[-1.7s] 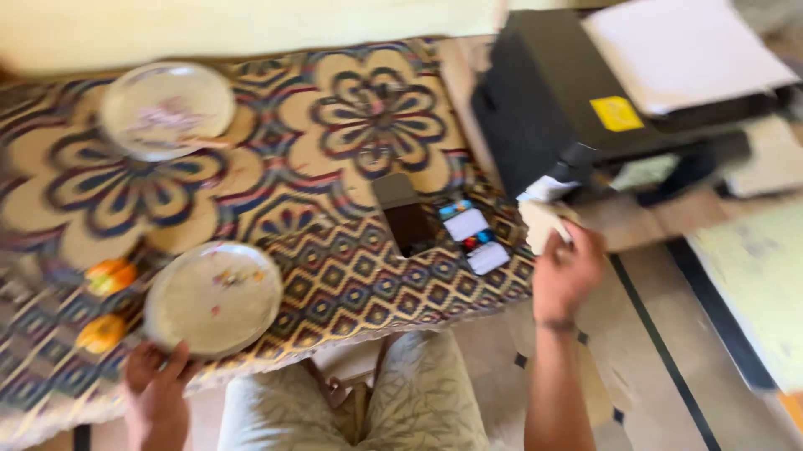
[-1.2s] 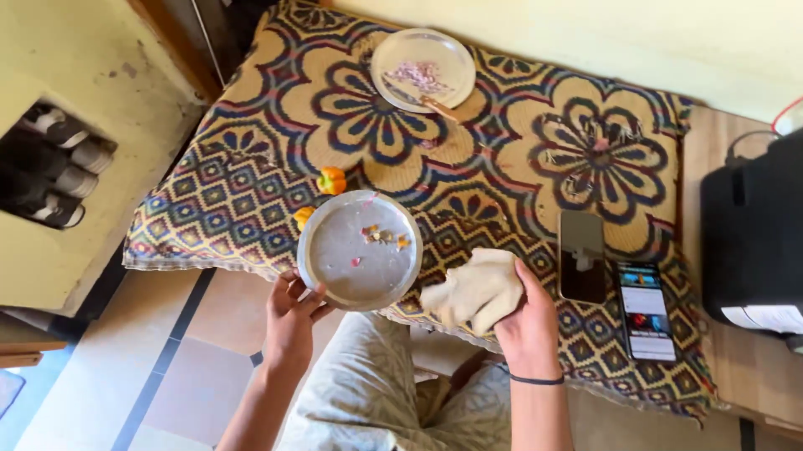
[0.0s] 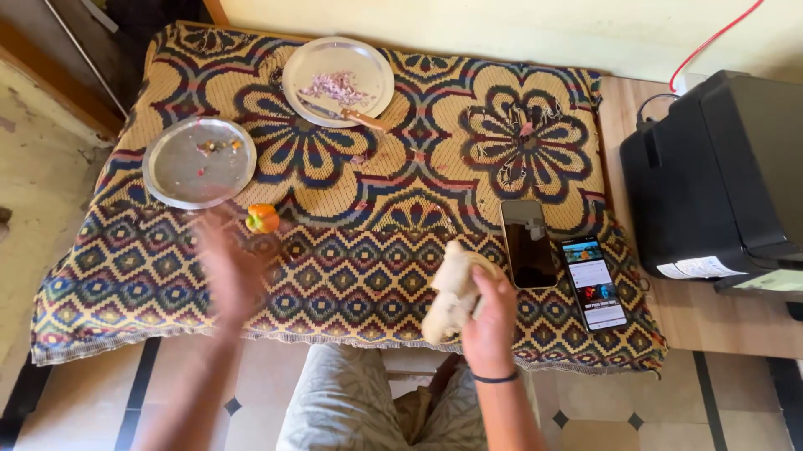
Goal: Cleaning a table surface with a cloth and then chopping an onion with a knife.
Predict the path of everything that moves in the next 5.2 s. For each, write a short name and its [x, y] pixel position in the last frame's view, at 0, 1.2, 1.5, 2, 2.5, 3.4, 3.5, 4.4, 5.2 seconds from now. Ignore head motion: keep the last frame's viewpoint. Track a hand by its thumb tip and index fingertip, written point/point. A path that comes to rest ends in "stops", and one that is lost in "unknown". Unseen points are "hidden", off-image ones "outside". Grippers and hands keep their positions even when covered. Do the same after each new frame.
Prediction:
beige cleaning cloth: [454, 293] [498, 230] [557, 121] [463, 151] [423, 185] [444, 126] [429, 139] [412, 174] [413, 177]
left hand: [248, 240]/[221, 201] [404, 281]/[387, 254] [404, 290]/[388, 268] [409, 283]/[397, 264] [405, 281]/[391, 269] [407, 285]/[398, 266] stops
right hand: [472, 280]/[466, 271] [503, 220]/[508, 212] [559, 133]/[564, 119] [465, 173]/[461, 157] [435, 203]/[430, 182] [450, 147]/[447, 127] [439, 160]/[432, 143] [425, 179]/[407, 173] [430, 185]/[416, 172]

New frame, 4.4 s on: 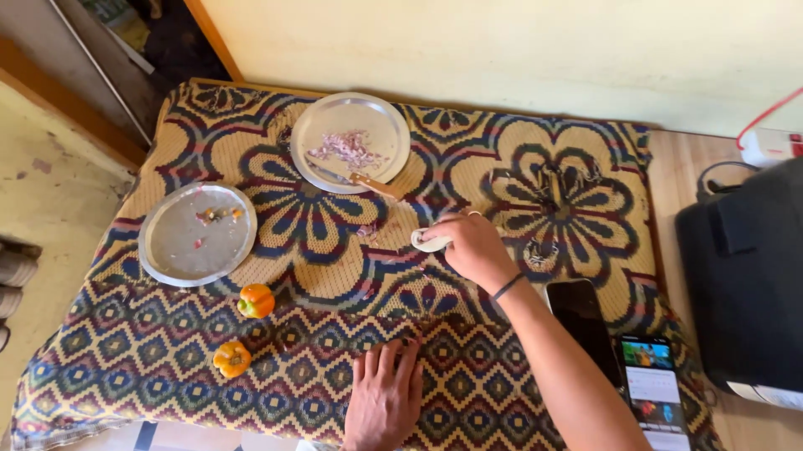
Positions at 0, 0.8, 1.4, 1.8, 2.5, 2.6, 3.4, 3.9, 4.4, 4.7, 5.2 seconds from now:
beige cleaning cloth: [430, 239] [433, 241] [490, 214] [501, 181] [412, 253] [434, 225] [391, 248] [463, 268] [479, 280] [466, 272] [464, 278]
left hand: [418, 369]/[410, 342] [419, 372]/[413, 344] [419, 370]/[407, 333] [421, 370]/[409, 334] [419, 371]/[407, 335] [420, 372]/[409, 337] [420, 371]/[412, 337] [379, 395]/[360, 356] outside outside unknown
right hand: [446, 239]/[426, 233] [452, 248]/[436, 231] [497, 212]/[494, 194] [498, 197]/[502, 172] [421, 257]/[413, 234] [432, 237]/[430, 217] [403, 251]/[392, 239] [469, 276]/[462, 256] [483, 287]/[495, 264] [467, 273]/[471, 255] [465, 284]/[471, 265]

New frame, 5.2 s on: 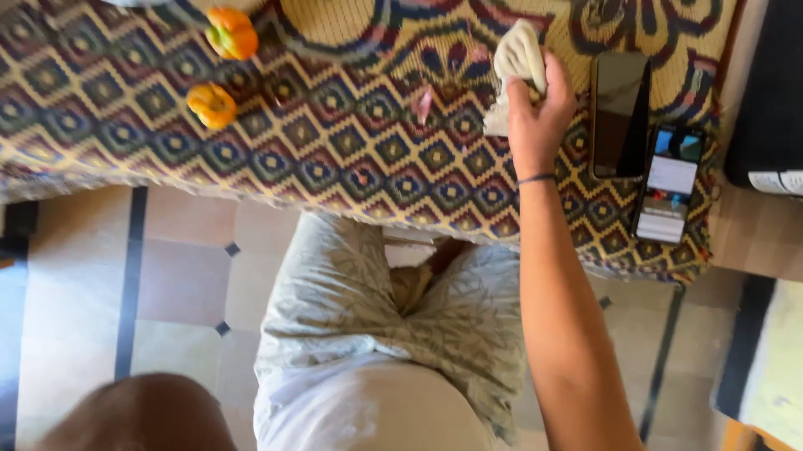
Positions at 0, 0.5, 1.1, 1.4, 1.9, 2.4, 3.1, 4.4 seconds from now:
beige cleaning cloth: [517, 70] [536, 65] [498, 98] [484, 73] [457, 15] [400, 11] [357, 53] [511, 58]
right hand: [518, 77]/[531, 51] [534, 77]/[546, 51] [515, 76]/[520, 59] [504, 59]/[506, 42] [457, 1]/outside outside [371, 43]/[359, 34] [516, 64]/[525, 42]

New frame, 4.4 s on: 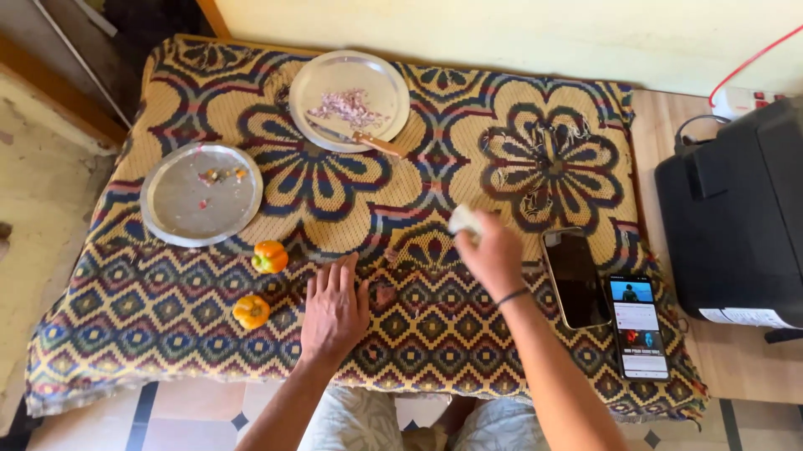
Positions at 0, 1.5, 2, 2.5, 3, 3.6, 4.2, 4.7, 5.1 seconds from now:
steel plate with vegetable scraps: [201, 194] [226, 186] [196, 199] [186, 206] [237, 390] [376, 428] [396, 432] [385, 406] [400, 409]
beige cleaning cloth: [464, 222] [363, 288] [328, 268] [391, 282] [324, 282] [342, 275] [346, 253] [352, 246] [448, 214]
left hand: [364, 282]/[349, 254] [191, 217]/[183, 219] [167, 228]/[154, 227] [149, 238]/[138, 235] [181, 433]/[175, 414] [325, 434]/[322, 412] [349, 444]/[343, 424] [339, 428]/[330, 409] [352, 419]/[346, 399]
right hand: [469, 226]/[472, 210] [352, 274]/[360, 258] [324, 257]/[333, 246] [385, 268]/[394, 257] [324, 267]/[318, 260] [338, 264]/[338, 260] [354, 249]/[334, 245] [355, 247]/[341, 256] [458, 222]/[447, 207]

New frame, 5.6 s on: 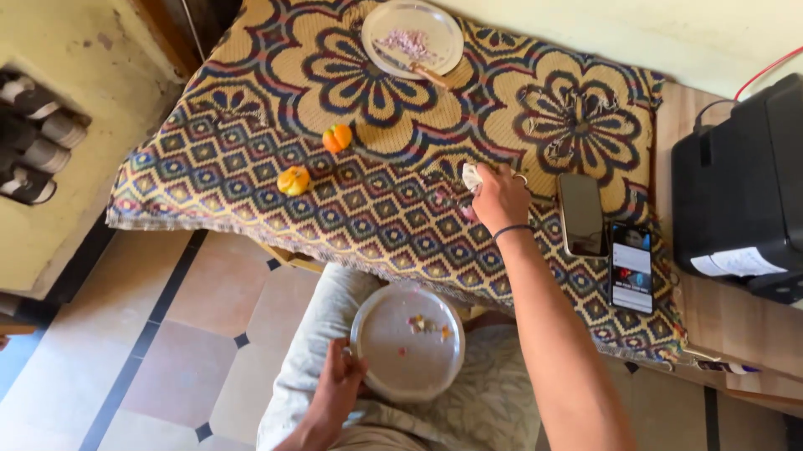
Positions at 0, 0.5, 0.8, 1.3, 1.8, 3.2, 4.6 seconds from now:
steel plate with vegetable scraps: [406, 342] [419, 323] stops
beige cleaning cloth: [474, 178] [465, 198] [457, 198] [449, 225] [456, 219] [453, 276] [509, 232]
left hand: [366, 362]/[358, 346] [389, 350]/[387, 335] [390, 348]/[387, 333] [389, 349]/[384, 332] [388, 344]/[385, 327] stops
right hand: [483, 188]/[477, 167] [473, 210]/[461, 187] [470, 205]/[457, 187] [463, 234]/[446, 213] [468, 226]/[455, 208] [461, 253]/[440, 243] [514, 245]/[522, 224]

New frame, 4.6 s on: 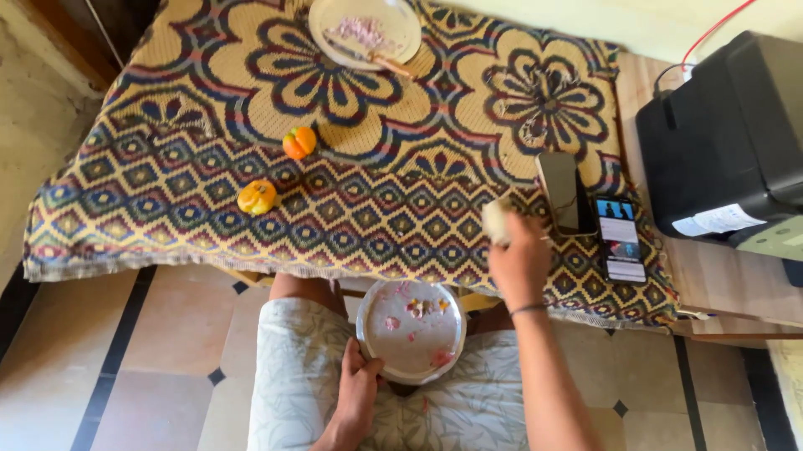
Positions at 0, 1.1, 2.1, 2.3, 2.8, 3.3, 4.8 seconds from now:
beige cleaning cloth: [498, 223] [470, 228] [436, 272] [431, 257] [442, 407] [457, 339] [491, 92]
right hand: [508, 235]/[513, 213] [532, 173]/[550, 167] [458, 272]/[438, 258] [454, 280]/[438, 258] [462, 402]/[445, 388] [470, 346]/[483, 320] [496, 83]/[498, 75]

